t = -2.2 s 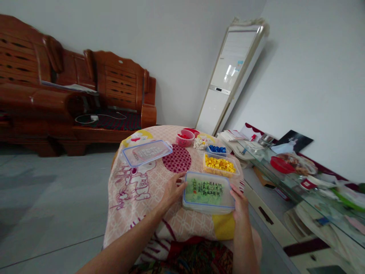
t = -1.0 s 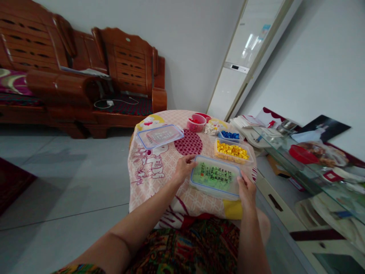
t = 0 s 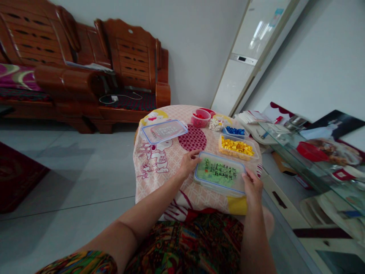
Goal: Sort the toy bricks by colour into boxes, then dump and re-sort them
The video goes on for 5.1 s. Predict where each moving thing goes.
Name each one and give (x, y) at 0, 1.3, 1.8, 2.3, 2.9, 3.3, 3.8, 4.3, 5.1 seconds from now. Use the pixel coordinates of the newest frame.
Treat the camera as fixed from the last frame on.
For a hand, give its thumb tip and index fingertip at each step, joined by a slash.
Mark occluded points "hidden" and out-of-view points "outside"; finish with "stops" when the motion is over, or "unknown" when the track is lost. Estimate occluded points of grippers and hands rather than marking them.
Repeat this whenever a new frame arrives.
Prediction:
left hand: (200, 159)/(201, 151) (222, 162)/(224, 158) (223, 163)/(225, 158) (200, 155)/(199, 147) (202, 160)/(199, 153) (202, 160)/(199, 153) (193, 157)/(195, 161) (198, 159)/(195, 166) (200, 159)/(195, 168)
right hand: (243, 174)/(245, 169) (220, 189)/(225, 174) (222, 186)/(225, 174) (248, 180)/(249, 177) (243, 175)/(244, 170) (243, 173)/(244, 169) (244, 174)/(244, 181) (243, 173)/(243, 182) (247, 174)/(243, 182)

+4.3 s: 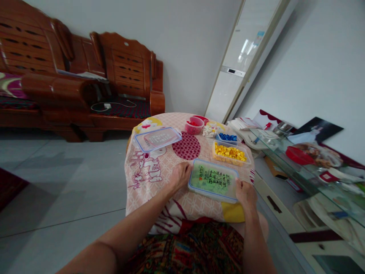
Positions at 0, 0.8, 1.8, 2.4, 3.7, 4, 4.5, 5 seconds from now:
lidded clear box of green bricks: (214, 180) (214, 180) (217, 179) (239, 162) (246, 161) stops
clear box of yellow bricks: (230, 154) (230, 154) (230, 152) hidden (207, 167) stops
left hand: (192, 165)/(190, 173) (194, 166)/(189, 175) (197, 191)/(200, 165) (229, 173)/(224, 155) (188, 156)/(190, 153) (187, 163)/(189, 153) (170, 149)/(172, 149) (160, 148)/(161, 146)
right hand: (238, 178)/(238, 187) (241, 179)/(237, 187) (236, 158)/(237, 161) unknown

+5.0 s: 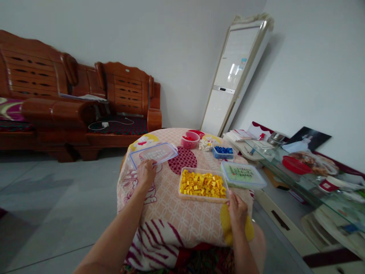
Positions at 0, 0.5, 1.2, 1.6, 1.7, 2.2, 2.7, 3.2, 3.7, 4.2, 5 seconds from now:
blue-rimmed clear lid with calligraphy: (154, 155) (163, 151) (186, 166) (200, 185) stops
left hand: (156, 165)/(157, 163) (156, 155)/(157, 152) (173, 154)/(172, 148) (194, 163)/(195, 161) (195, 163)/(196, 161) (190, 158)/(191, 157) (187, 170)/(188, 169) (186, 171)/(187, 172) (185, 170)/(186, 172) (181, 174)/(181, 167) (182, 175)/(183, 167)
right hand: (232, 192)/(227, 199) (229, 195)/(226, 193) (228, 194)/(225, 193) (229, 195)/(225, 196) (230, 195)/(225, 196) (230, 195)/(227, 201) (234, 194)/(230, 205) (231, 195)/(227, 198) (230, 188)/(228, 198) (230, 188)/(227, 185) (230, 187)/(227, 185)

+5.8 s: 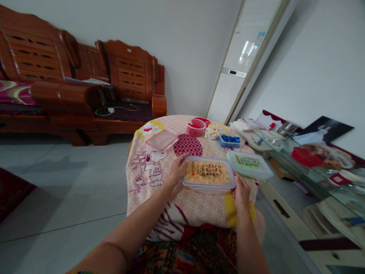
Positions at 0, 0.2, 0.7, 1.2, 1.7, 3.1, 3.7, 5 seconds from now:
left hand: (187, 162)/(189, 155) (186, 162)/(190, 155) (198, 160)/(203, 158) (207, 162)/(211, 159) (206, 161)/(211, 159) (222, 172)/(214, 160) (220, 170)/(215, 159) (184, 163)/(181, 163)
right hand: (236, 176)/(234, 173) (235, 176)/(233, 173) (228, 177)/(231, 171) (225, 184)/(232, 171) (223, 187)/(231, 172) (219, 187)/(229, 171) (202, 187)/(215, 172) (232, 176)/(232, 172)

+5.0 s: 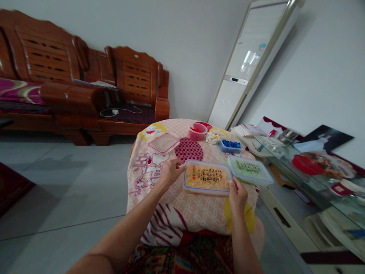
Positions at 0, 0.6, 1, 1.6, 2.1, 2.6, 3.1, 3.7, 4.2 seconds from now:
left hand: (185, 166)/(182, 167) (186, 171)/(187, 166) (186, 171)/(185, 171) (188, 172)/(186, 177) (181, 169)/(181, 174) (184, 171)/(183, 169) (188, 170)/(184, 177) (188, 171)/(186, 172) (186, 171)/(181, 168)
right hand: (232, 181)/(232, 177) (232, 181)/(233, 178) (231, 181)/(231, 177) (231, 180)/(232, 176) (230, 183)/(233, 179) (230, 183)/(233, 180) (229, 174)/(230, 181) (223, 173)/(230, 181) (224, 172)/(230, 180)

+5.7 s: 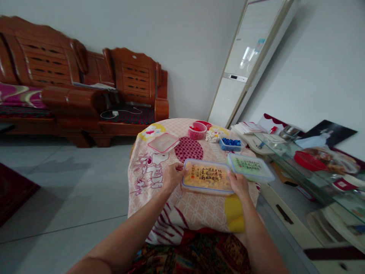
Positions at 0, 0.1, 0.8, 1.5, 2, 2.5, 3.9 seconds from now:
blue-rimmed clear lid with calligraphy: (208, 176) (207, 176) (203, 175) (205, 180) (207, 183) (208, 183) (217, 178)
left hand: (186, 169)/(185, 167) (185, 169)/(185, 167) (186, 165)/(186, 162) (188, 170)/(187, 165) (191, 173)/(189, 165) (179, 163)/(186, 170) (196, 163)/(198, 154)
right hand: (229, 171)/(230, 182) (229, 173)/(231, 184) (228, 179)/(225, 177) (226, 187)/(227, 176) (223, 190)/(228, 178) (223, 188)/(228, 180) unknown

